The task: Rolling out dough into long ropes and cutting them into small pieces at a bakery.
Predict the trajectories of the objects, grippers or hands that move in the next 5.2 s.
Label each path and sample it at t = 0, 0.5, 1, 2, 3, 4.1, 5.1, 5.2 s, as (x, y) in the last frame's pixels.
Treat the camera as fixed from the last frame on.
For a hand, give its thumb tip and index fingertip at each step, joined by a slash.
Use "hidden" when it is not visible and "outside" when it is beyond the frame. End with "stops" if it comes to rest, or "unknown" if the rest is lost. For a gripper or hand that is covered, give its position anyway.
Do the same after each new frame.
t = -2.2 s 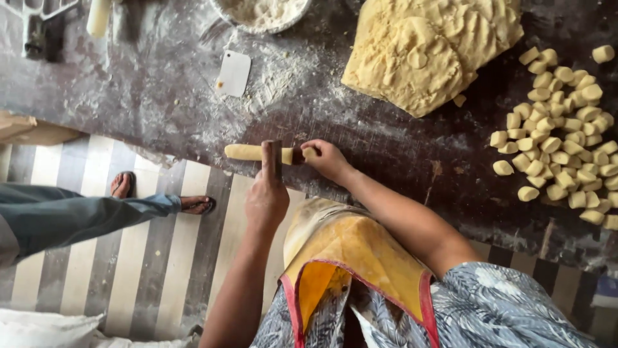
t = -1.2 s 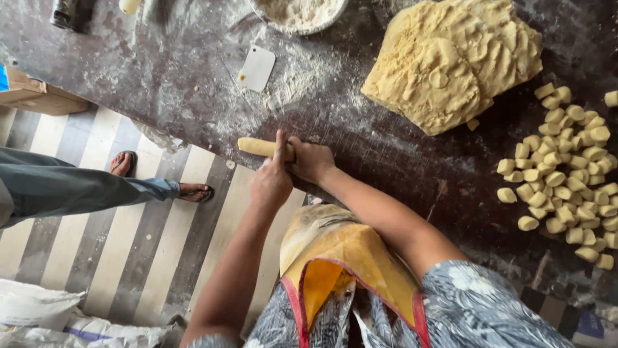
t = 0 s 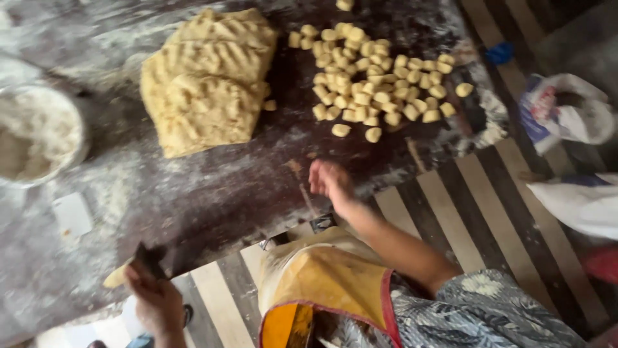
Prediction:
metal dough scraper with wooden handle: (147, 263) (147, 286) (137, 306) (205, 226) (184, 263) (178, 246) (165, 272) (187, 283)
thin dough rope: (126, 274) (126, 274) (154, 259) (190, 235) (187, 242) hidden hidden hidden
handful of cut dough pieces: hidden hidden hidden hidden (237, 221) (212, 227) (204, 241) (222, 225)
left hand: (159, 280)/(128, 269) (157, 302)/(116, 305) (147, 314)/(106, 319) (219, 237)/(187, 211) (199, 266)/(157, 259) (196, 263)/(156, 240) (182, 276)/(137, 274) (193, 288)/(146, 290)
right hand: (323, 167)/(316, 167) (199, 248)/(188, 229) (185, 253)/(176, 241) (225, 233)/(214, 216) (226, 221)/(227, 225) (212, 232)/(210, 222) (206, 245)/(198, 234) (222, 231)/(217, 224)

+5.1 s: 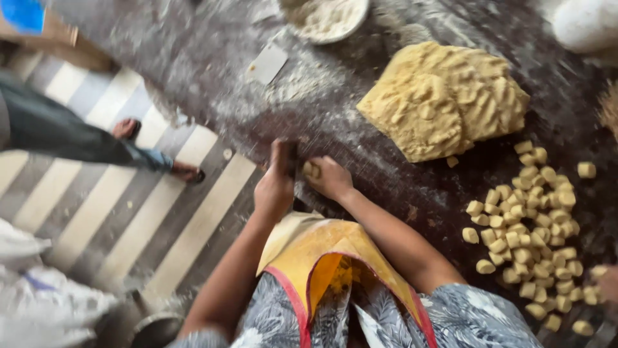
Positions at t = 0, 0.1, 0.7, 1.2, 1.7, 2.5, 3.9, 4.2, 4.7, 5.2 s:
metal dough scraper with wooden handle: (287, 159) (285, 181) (351, 185) (331, 192) (244, 175) (428, 126) (477, 98) (458, 140) (454, 148) (430, 185)
thick dough log: hidden hidden hidden hidden hidden hidden (465, 164) (467, 162) (459, 177) (446, 202)
handful of cut dough pieces: (311, 169) (331, 175) (542, 265) hidden hidden hidden hidden hidden hidden hidden
left hand: (289, 174)/(276, 140) (284, 188)/(266, 154) (349, 191)/(334, 150) (321, 195)/(315, 171) (240, 184)/(223, 169) (429, 129)/(436, 115) (482, 99)/(477, 94) (465, 139)/(461, 137) (450, 161)/(451, 155) (429, 203)/(437, 192)
right hand: (309, 173)/(313, 161) (328, 179)/(328, 171) (573, 274)/(555, 247) (483, 194)/(479, 189) (299, 173)/(296, 161) (493, 197)/(492, 193) (492, 168)/(499, 167) (443, 171)/(476, 161) (441, 175)/(479, 157) (410, 216)/(454, 199)

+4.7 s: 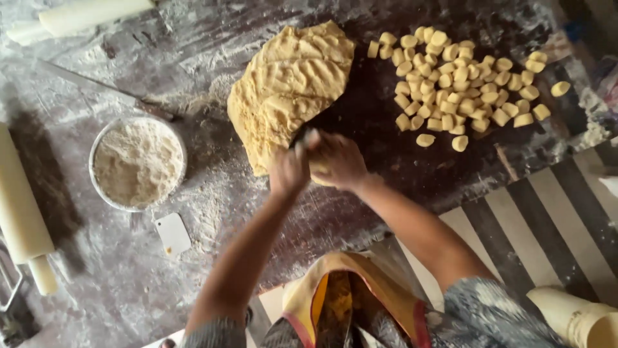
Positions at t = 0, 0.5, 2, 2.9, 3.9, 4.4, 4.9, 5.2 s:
metal dough scraper with wooden handle: (299, 140) (312, 188) (254, 90) stops
thick dough log: (320, 162) (335, 184) (321, 209) (314, 203) (317, 196) (322, 197) (322, 189) (325, 195)
left hand: (304, 158)/(300, 152) (323, 206)/(319, 193) (327, 244)/(319, 226) (315, 183)/(302, 166) (330, 217)/(318, 190) (306, 208)/(286, 187) (344, 206)/(316, 180) (322, 193)/(307, 175)
right hand: (310, 175)/(312, 138) (330, 219)/(335, 180) (354, 233)/(343, 218) (321, 183)/(310, 162) (323, 220)/(323, 188) (343, 188)/(344, 163) (325, 198)/(322, 172) (327, 189)/(324, 159)

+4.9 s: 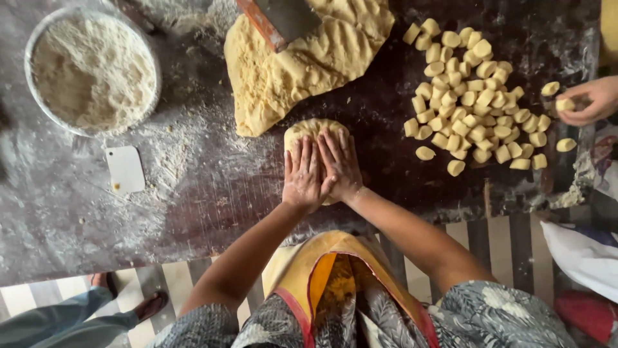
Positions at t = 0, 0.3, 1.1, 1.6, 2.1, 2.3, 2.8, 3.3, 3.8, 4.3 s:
thick dough log: (318, 155) (324, 168) (331, 171) (331, 164) (331, 166) (335, 174) (336, 181) (336, 180) (331, 174) (331, 186)
left hand: (336, 177)/(314, 143) (317, 158)/(306, 136) (324, 209)/(320, 179) (335, 193)/(325, 161) (334, 190)/(324, 157) (323, 138)/(318, 132) (326, 208)/(318, 178) (335, 203)/(320, 169) (335, 202)/(328, 165) (322, 164)/(319, 146)
right hand: (318, 164)/(322, 137) (322, 156)/(327, 124) (326, 206)/(329, 177) (324, 200)/(331, 162) (322, 208)/(327, 158) (337, 141)/(340, 127) (328, 211)/(335, 183) (324, 214)/(333, 170) (324, 209)/(327, 167) (330, 165)/(333, 146)

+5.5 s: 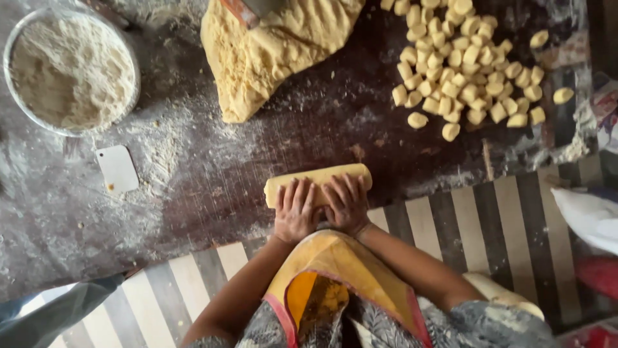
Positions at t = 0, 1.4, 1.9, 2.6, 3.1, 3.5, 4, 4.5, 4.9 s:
thick dough log: (318, 185) (286, 152) (310, 180) stops
left hand: (319, 202)/(310, 178) (292, 129)/(278, 124) (304, 255)/(292, 239) (219, 228)/(199, 210) (157, 171)/(126, 154) (221, 229)/(204, 215) (226, 224)/(216, 210) (221, 226)/(212, 211) (210, 225)/(198, 213)
right hand: (325, 200)/(324, 180) (300, 120)/(300, 100) (330, 237)/(317, 225) (292, 179)/(286, 154) (240, 181)/(231, 159) (149, 137)/(131, 120) (154, 93)/(143, 84) (329, 167)/(324, 172) (572, 273)/(561, 261)

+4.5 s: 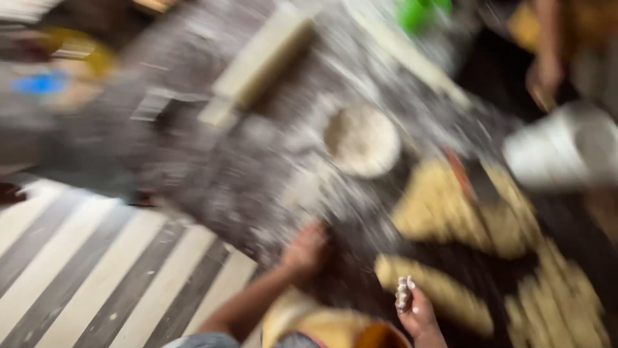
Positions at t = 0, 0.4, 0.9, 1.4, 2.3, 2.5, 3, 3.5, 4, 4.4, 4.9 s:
thick dough log: (435, 293) (435, 293) (435, 293) (428, 267) (439, 258) (438, 275) (421, 300) (435, 270) (424, 329) (441, 281) (424, 322)
left hand: (321, 247)/(325, 231) (328, 240)/(330, 225) (394, 304)/(404, 284) (453, 279)/(438, 248) (453, 257)/(437, 242) (439, 283)/(438, 263) (411, 311)/(415, 288) (449, 249)/(435, 218) outside/(401, 319) (446, 242)/(432, 208) (368, 294)/(364, 267)
right hand: (418, 281)/(411, 280) outside outside outside (460, 263)/(469, 249) (443, 289)/(453, 276) (415, 320)/(423, 302) (444, 257)/(464, 245) outside/(413, 341) (447, 262)/(476, 248) (395, 335)/(414, 310)

